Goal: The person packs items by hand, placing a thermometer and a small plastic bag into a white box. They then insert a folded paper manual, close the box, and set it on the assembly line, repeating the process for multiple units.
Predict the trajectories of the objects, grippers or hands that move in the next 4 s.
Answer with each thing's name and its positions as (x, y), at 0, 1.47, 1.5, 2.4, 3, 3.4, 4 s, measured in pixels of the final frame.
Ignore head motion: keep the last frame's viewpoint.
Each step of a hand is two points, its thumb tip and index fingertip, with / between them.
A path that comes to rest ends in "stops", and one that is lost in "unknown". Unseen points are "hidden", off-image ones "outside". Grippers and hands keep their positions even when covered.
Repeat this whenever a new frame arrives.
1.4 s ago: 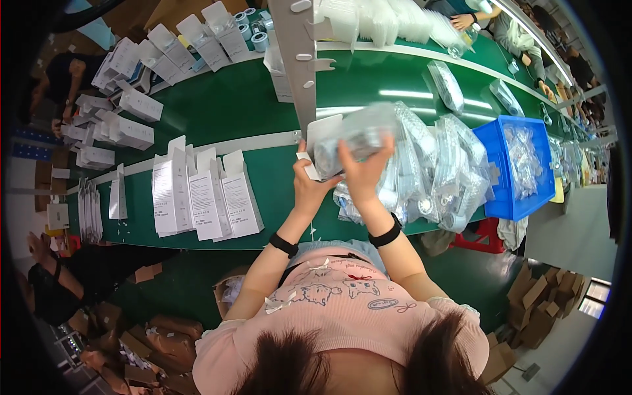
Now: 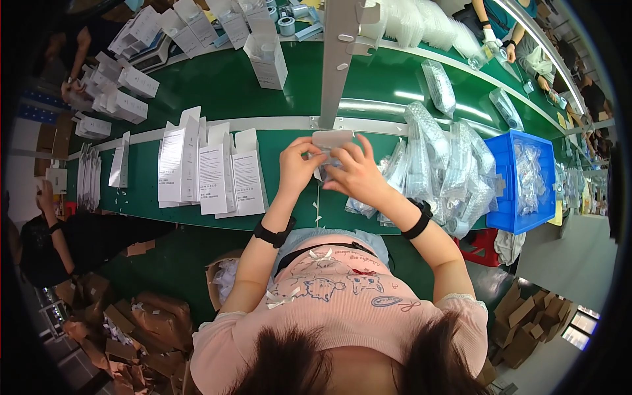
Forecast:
white carton: (333, 156) hidden hidden (300, 62) stops
white carton: (248, 178) (293, 180) (298, 175) (312, 139) (305, 170) (303, 165) (309, 164)
bubble-wrapped thermometer: (333, 161) hidden hidden (302, 54) stops
bubble-wrapped thermometer: (438, 87) (401, 80) (403, 81) (329, 135) (309, 176) (308, 167) (312, 164)
small plastic accessory bag: hidden hidden hidden hidden (355, 187) (307, 189) (313, 180)
left hand: (322, 158)/(319, 154) (301, 186)/(286, 157) (304, 186)/(290, 154) (335, 169)/(303, 154) (307, 183)/(297, 176) (299, 169)/(291, 170) (224, 187)/(214, 156)
right hand: (333, 182)/(332, 168) (389, 86)/(401, 59) (394, 85)/(408, 60) (335, 146)/(351, 123) (358, 179)/(356, 163) (322, 188)/(320, 178) (317, 194)/(323, 151)

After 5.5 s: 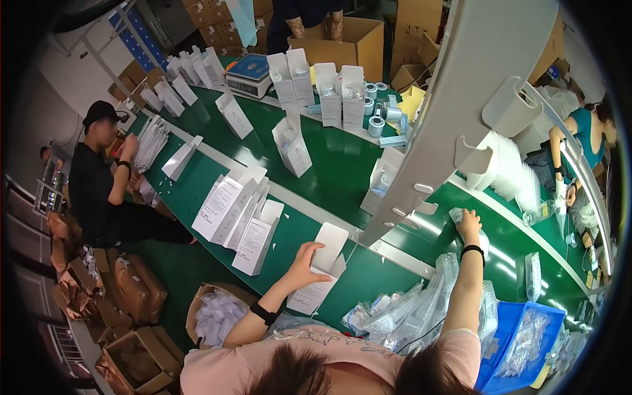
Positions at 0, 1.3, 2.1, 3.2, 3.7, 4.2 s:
white carton: (380, 183) (380, 183) (330, 147) (368, 112) (373, 115) (373, 115)
white carton: (318, 270) (313, 271) hidden (308, 278) (348, 263) (338, 262)
bubble-wrapped thermometer: hidden (344, 167) (330, 144) (368, 110) hidden hidden
bubble-wrapped thermometer: (462, 225) (307, 281) hidden (309, 276) (347, 271) (338, 271)
left hand: (328, 280)/(322, 245) (292, 259)/(291, 242) (341, 167)/(314, 144) (363, 139)/(344, 121) (330, 254)/(331, 223) (332, 266)/(333, 253)
right hand: (460, 229)/(467, 205) (318, 286)/(325, 267) unknown

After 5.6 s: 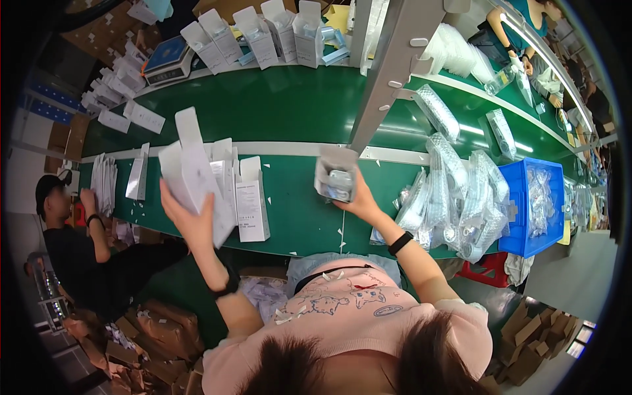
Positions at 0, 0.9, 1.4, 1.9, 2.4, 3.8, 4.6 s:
white carton: (337, 176) (281, 122) stops
white carton: (196, 178) (312, 234) (360, 176) (342, 173) (340, 201) (328, 138) (298, 132)
white carton: hidden hidden hidden hidden (223, 194) (205, 192) (363, 214)
bubble-wrapped thermometer: (339, 181) (279, 124) stops
bubble-wrapped thermometer: (436, 112) (413, 99) (437, 112) (367, 181) (349, 211) (330, 140) (299, 130)
small plastic accessory bag: (339, 194) (283, 136) (283, 136) (283, 136) (283, 136) (283, 136) hidden
small plastic accessory bag: hidden (381, 232) (381, 232) (381, 232) (379, 236) (330, 152) (302, 143)
left hand: (208, 195)/(164, 181) (322, 231)/(311, 202) (359, 202)/(350, 169) (357, 198)/(326, 180) (344, 216)/(336, 198) (235, 188)/(203, 158) (354, 250)/(323, 195)
right hand: (334, 202)/(350, 160) (408, 118)/(415, 100) (433, 113)/(450, 96) (368, 187)/(375, 167) (378, 233)/(371, 222) (318, 164)/(339, 132) (375, 235)/(362, 192)

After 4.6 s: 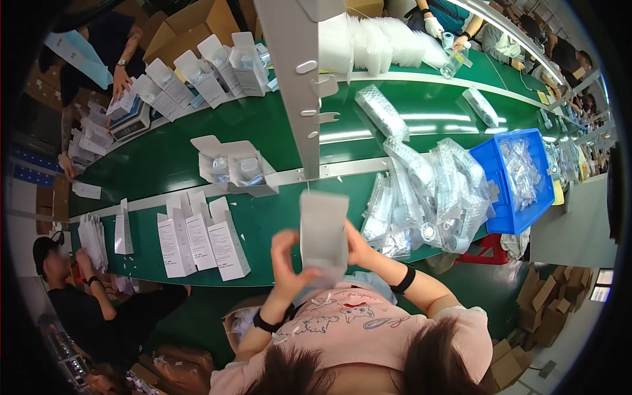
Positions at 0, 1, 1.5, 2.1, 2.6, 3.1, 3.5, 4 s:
white carton: (324, 240) (327, 201) (302, 214) (306, 224) (304, 223) (303, 224) stops
bubble-wrapped thermometer: (382, 113) (377, 165) (306, 219) (308, 226) (307, 224) (306, 226) (302, 223) (300, 229)
small plastic accessory bag: hidden hidden hidden (367, 210) (313, 237) (310, 228) stops
left hand: (322, 276)/(281, 229) (346, 214)/(322, 203) (315, 232)/(285, 221) (307, 229)/(298, 227) (297, 217)/(292, 218) (298, 220)/(291, 220) (294, 217)/(289, 218) (241, 248)/(222, 229)
right hand: (339, 259)/(322, 216) (386, 144)/(410, 128) (353, 206)/(349, 200) (370, 203)/(370, 198) (340, 231)/(331, 228) (326, 249)/(321, 240) (330, 245)/(322, 233) (311, 242)/(312, 202)

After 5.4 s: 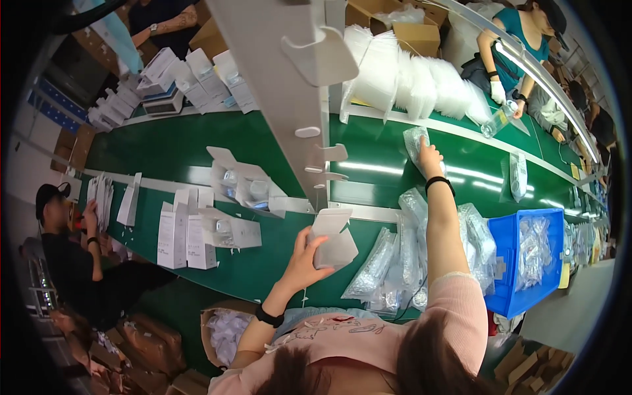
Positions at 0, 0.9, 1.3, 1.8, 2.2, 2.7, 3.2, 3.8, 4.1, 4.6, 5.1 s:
white carton: (333, 240) (305, 238) (305, 251) (302, 253) (299, 247) (302, 253) (298, 250) (240, 225) stops
white carton: hidden hidden hidden (169, 236) (169, 236) (169, 236) (169, 236) (163, 231) (242, 273) (332, 265) (330, 240)
bubble-wrapped thermometer: (420, 150) (306, 266) (306, 277) (296, 272) (296, 268) (295, 263) (292, 258) (240, 230) (239, 229) stops
bubble-wrapped thermometer: (517, 175) (517, 175) (517, 175) (517, 175) (517, 175) (517, 175) (517, 175) (517, 175) (517, 175) (517, 175) (434, 156)
small plastic accessory bag: hidden (379, 301) (383, 295) (348, 289) (297, 260) (299, 268) (295, 264) hidden hidden hidden hidden
left hand: (330, 270)/(324, 233) (320, 261)/(289, 245) (312, 270)/(290, 250) (296, 256)/(290, 254) (294, 248)/(289, 247) (295, 251)/(290, 249) (283, 249)/(279, 245) (175, 249)/(143, 239) (246, 299)/(200, 286) (332, 300)/(314, 255) (338, 261)/(320, 235)
right hand: (418, 155)/(421, 131) (374, 268)/(386, 263) (390, 287)/(398, 284) (376, 289)/(377, 283) (302, 283)/(301, 271) (313, 279)/(313, 268) (305, 269)/(318, 230) (249, 247)/(259, 211) (270, 303)/(274, 244) (405, 208)/(407, 187) (430, 154)/(443, 129)

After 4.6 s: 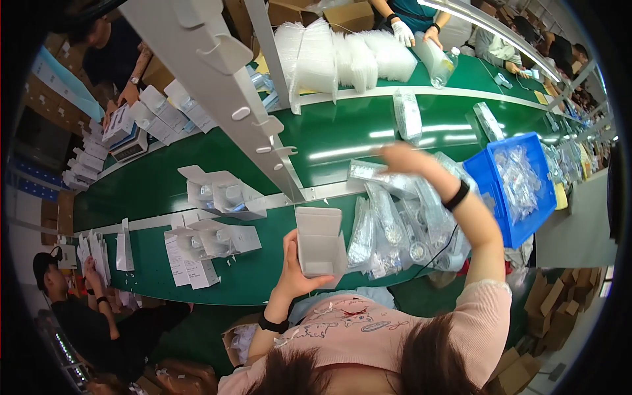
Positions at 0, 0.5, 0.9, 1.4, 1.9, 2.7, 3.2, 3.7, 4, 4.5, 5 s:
white carton: (201, 189) (201, 189) (201, 189) (201, 189) (201, 189) (201, 189) (201, 189) (201, 189) (201, 189) (204, 196) (203, 202)
white carton: (321, 247) (315, 225) (319, 218) (306, 222) (299, 253) (303, 254) (303, 252) (300, 226) (287, 200) (265, 195) (264, 197)
bubble-wrapped thermometer: (205, 193) (205, 193) (205, 193) (205, 193) (205, 193) (205, 193) (205, 193) (205, 193) (205, 193) (210, 200) (209, 206)
bubble-wrapped thermometer: (407, 116) (398, 124) (367, 171) (312, 255) (305, 276) (290, 281) (281, 277) (284, 242) (269, 211) (244, 202) (242, 205)
small plastic accessory bag: hidden hidden hidden (388, 271) (385, 267) (309, 267) (298, 268) (302, 244) (287, 217) (266, 211) (264, 211)
left hand: (332, 282)/(301, 241) (329, 244)/(304, 223) (332, 242)/(307, 225) (326, 247)/(295, 238) (313, 273)/(286, 250) (298, 254)/(291, 252) (296, 252)/(291, 253) (232, 258)/(228, 254) (173, 196)/(166, 188) (190, 202)/(194, 189) (169, 230)/(157, 226)
right hand: (379, 178)/(376, 158) (394, 124)/(400, 97) (376, 169)/(385, 131) (317, 241)/(314, 222) (390, 268)/(393, 260) (317, 283)/(305, 278) (318, 288)/(306, 276) (304, 254)/(310, 219) (290, 228)/(300, 194) (274, 226)/(273, 188) (280, 224)/(273, 188)

